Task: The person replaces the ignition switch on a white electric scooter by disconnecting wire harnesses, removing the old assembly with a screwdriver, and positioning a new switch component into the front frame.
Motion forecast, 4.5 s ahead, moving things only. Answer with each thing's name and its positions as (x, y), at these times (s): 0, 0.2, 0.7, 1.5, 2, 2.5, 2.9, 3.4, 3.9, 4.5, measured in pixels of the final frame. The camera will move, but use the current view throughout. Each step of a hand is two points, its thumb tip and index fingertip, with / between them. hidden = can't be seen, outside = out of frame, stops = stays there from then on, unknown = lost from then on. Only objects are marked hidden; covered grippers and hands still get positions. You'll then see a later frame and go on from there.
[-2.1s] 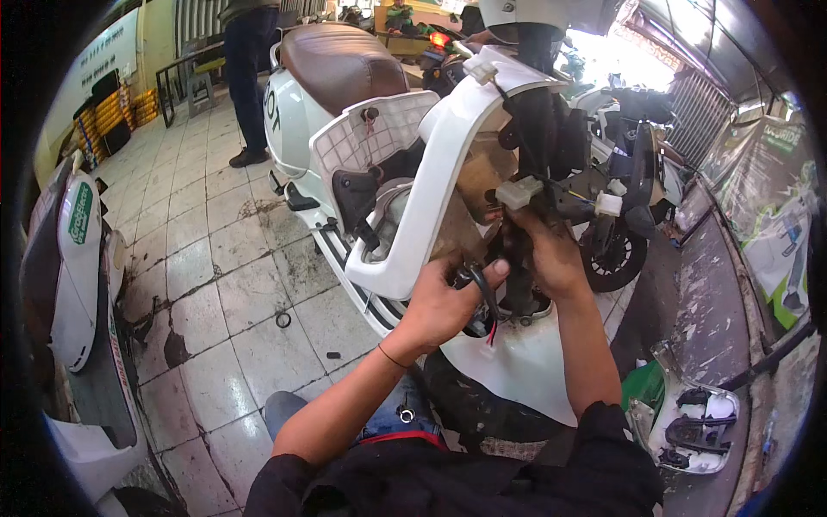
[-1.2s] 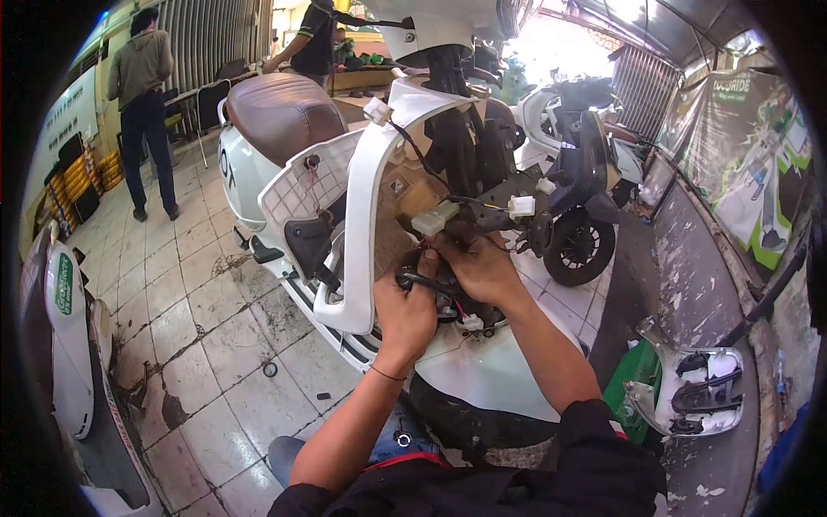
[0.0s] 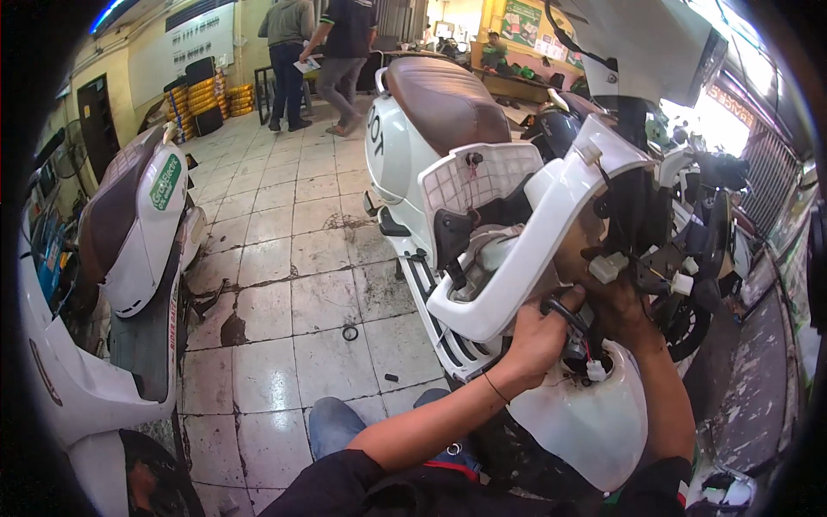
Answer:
silver and black ignition switch with lead: (560, 310) (570, 312) (552, 336) (557, 364) (541, 358) (512, 363) (517, 369) (540, 347) (551, 359) (575, 342)
left hand: (580, 290)/(584, 292) (584, 287)/(589, 289) (533, 304)/(559, 303) (538, 326)/(564, 331) (521, 323)/(561, 326) (502, 324)/(545, 334) (503, 324)/(547, 340) (508, 311)/(558, 315) (522, 328)/(565, 338) (550, 293)/(580, 289)
right hand: (595, 304)/(583, 285) (599, 300)/(589, 283) (590, 298)/(574, 279) (591, 295)/(577, 278) (584, 301)/(577, 284) (586, 302)/(578, 279) (590, 305)/(576, 277) (597, 304)/(575, 283) (594, 286)/(579, 271) (593, 275)/(586, 257)

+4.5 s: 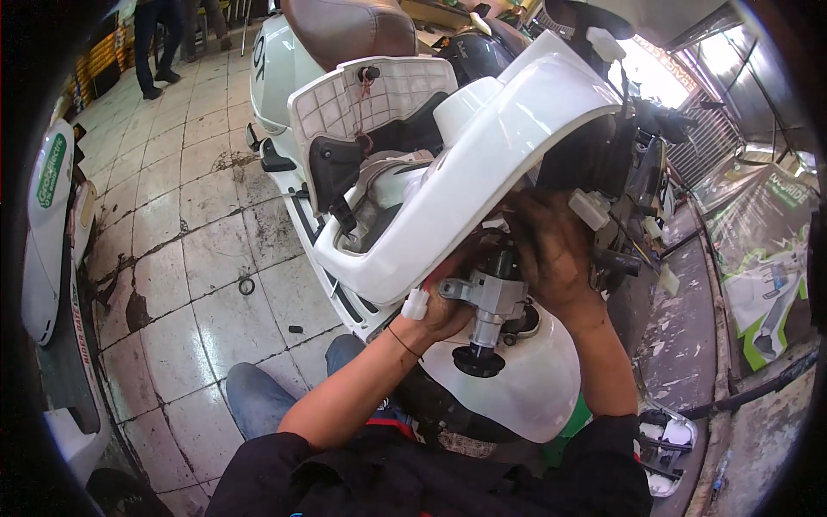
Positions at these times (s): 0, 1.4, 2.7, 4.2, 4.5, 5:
silver and black ignition switch with lead: (492, 301) (458, 303) (468, 275) (456, 275) (461, 267) (456, 268)
left hand: (458, 242)/(497, 234) (420, 252)/(456, 242) (411, 253)/(468, 245) (413, 240)/(471, 235) (398, 238)/(462, 227) (409, 226)/(464, 222)
right hand: (517, 223)/(510, 201) (503, 251)/(463, 220) (514, 259)/(498, 239) (506, 256)/(506, 236) (509, 270)/(505, 246) (509, 282)/(500, 250)

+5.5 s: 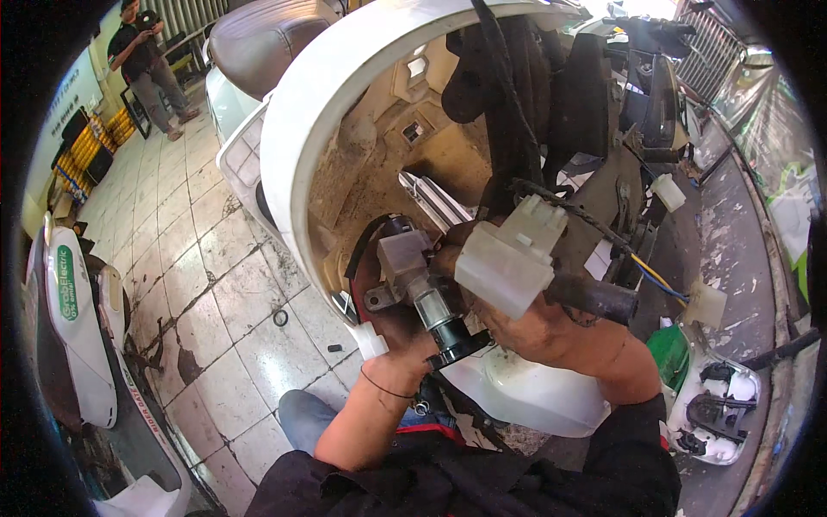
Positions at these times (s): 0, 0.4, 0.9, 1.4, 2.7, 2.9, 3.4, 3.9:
silver and black ignition switch with lead: (419, 278) (429, 277) (425, 279) (458, 332) (462, 322) (457, 327) (460, 322) (472, 327)
black and orange wire bundle: hidden hidden hidden hidden (466, 227) (452, 223) (438, 214) (455, 198)
left hand: (359, 250)/(412, 228) (362, 247)/(417, 227) (355, 250)/(409, 225) (423, 268)/(444, 251) (415, 269)/(435, 257) (420, 265)/(433, 251) (417, 257)/(428, 247) (424, 251)/(432, 240)
right hand: (501, 296)/(462, 263) (489, 292)/(463, 257) (493, 285)/(436, 268) (482, 284)/(446, 259) (476, 259)/(469, 234) (472, 244)/(464, 214) (455, 245)/(464, 204) (439, 223)/(452, 195)

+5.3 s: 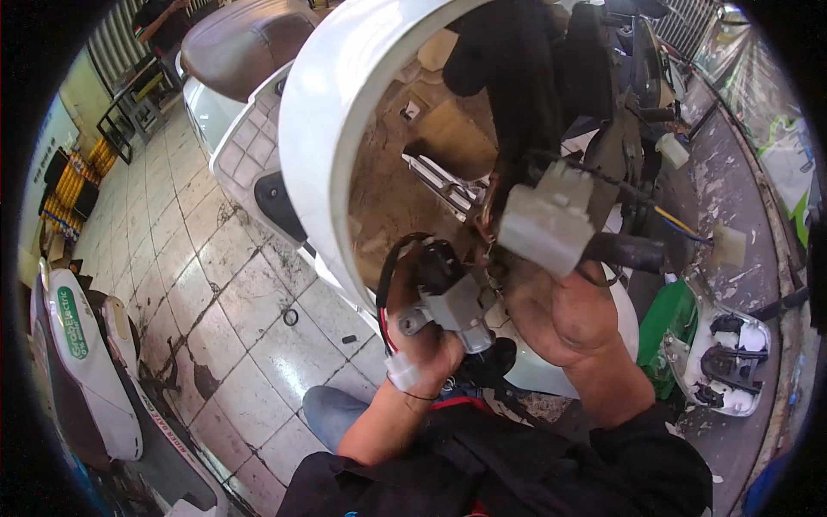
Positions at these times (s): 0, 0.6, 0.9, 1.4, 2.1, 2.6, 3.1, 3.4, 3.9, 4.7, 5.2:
silver and black ignition switch with lead: (455, 304) (501, 383) (491, 391) (504, 386) (492, 337) (490, 321) (484, 307) (457, 290) (438, 277) (449, 281) (445, 272)
black and orange wire bundle: (483, 230) (555, 245) (557, 252) (520, 253) (465, 211) (459, 216) (453, 210) (461, 210) (463, 220) (474, 227) (462, 207)
left hand: (408, 259)/(441, 241) (483, 295)/(493, 315) (486, 297)/(501, 307) (501, 295)/(521, 292) (449, 255)/(460, 225) (435, 246)/(450, 226) (410, 241)/(447, 220) (395, 264)/(436, 233) (430, 256)/(453, 231) (489, 260)/(473, 221) (470, 284)/(474, 251)
right hand: (525, 255)/(515, 200) (577, 242)/(550, 222) (579, 253)/(550, 230) (537, 253)/(525, 214) (481, 230)/(475, 196) (457, 239)/(458, 220) (454, 238)/(457, 219) (474, 239)/(459, 203) (476, 262)/(458, 228) (480, 259)/(473, 226) (462, 245)/(463, 216)

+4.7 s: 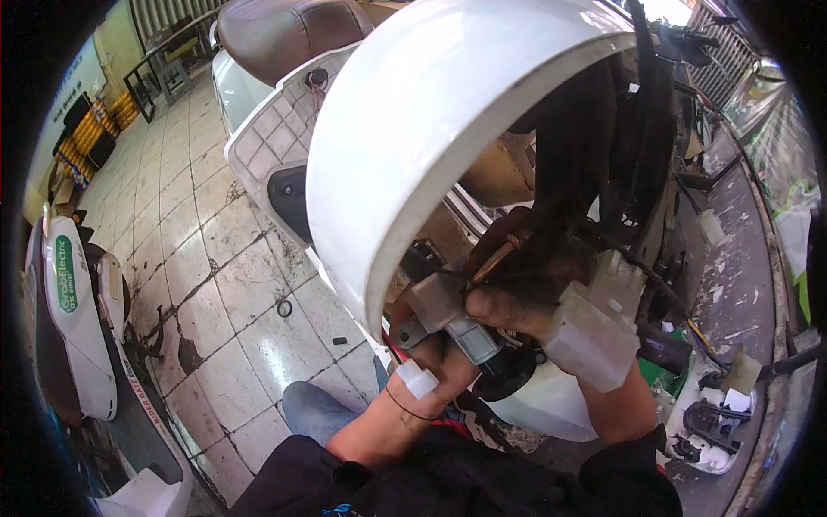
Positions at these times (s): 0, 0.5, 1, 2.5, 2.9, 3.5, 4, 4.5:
silver and black ignition switch with lead: (452, 314) (449, 301) (443, 307) (443, 299) (434, 294) (449, 297) (484, 312) (507, 308)
black and orange wire bundle: (488, 264) (482, 246) (473, 243) (463, 219) (464, 219) (469, 239) (507, 229) hidden
left hand: (498, 300)/(487, 255) (473, 320)/(482, 283) (377, 279)/(456, 256) (377, 286)/(449, 244) (409, 284)/(445, 258) (381, 268)/(448, 244) (397, 276)/(476, 242) (433, 275)/(496, 262)
right hand: (489, 299)/(487, 261) (477, 289)/(481, 254) (461, 274)/(473, 249) (446, 275)/(452, 244) (452, 263)/(456, 245) (464, 274)/(466, 244) (483, 266)/(489, 229) (504, 262)/(500, 216)

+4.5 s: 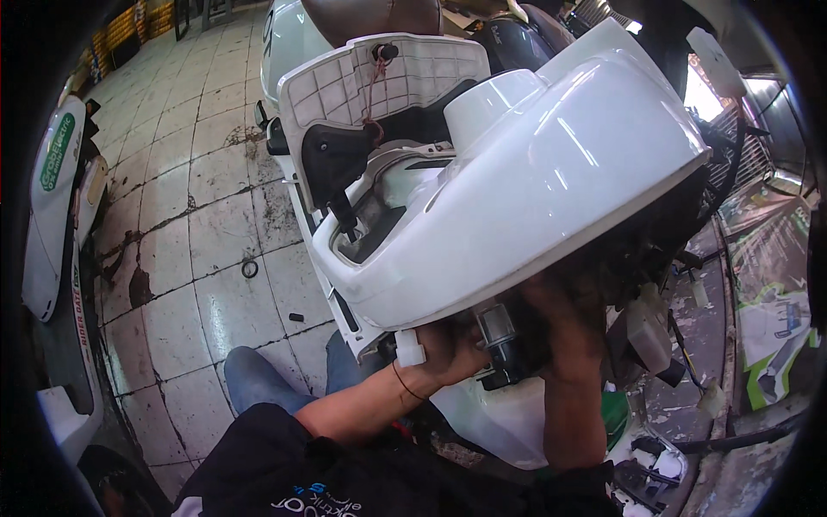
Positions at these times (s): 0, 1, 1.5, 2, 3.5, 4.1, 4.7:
silver and black ignition switch with lead: (494, 324) (469, 374) (500, 345) (495, 338) (485, 329) (459, 295) (465, 302)
left hand: (433, 275)/(493, 280) (460, 308)/(476, 287) (474, 307)/(489, 254) (467, 293)/(487, 257) (443, 279)/(483, 251) (414, 258)/(491, 252) (439, 271)/(495, 263)
right hand: (524, 277)/(526, 237) (543, 277)/(521, 249) (521, 279)/(525, 242) (517, 284)/(530, 257) (530, 271)/(534, 259) (514, 311)/(543, 272) (506, 315)/(532, 278)

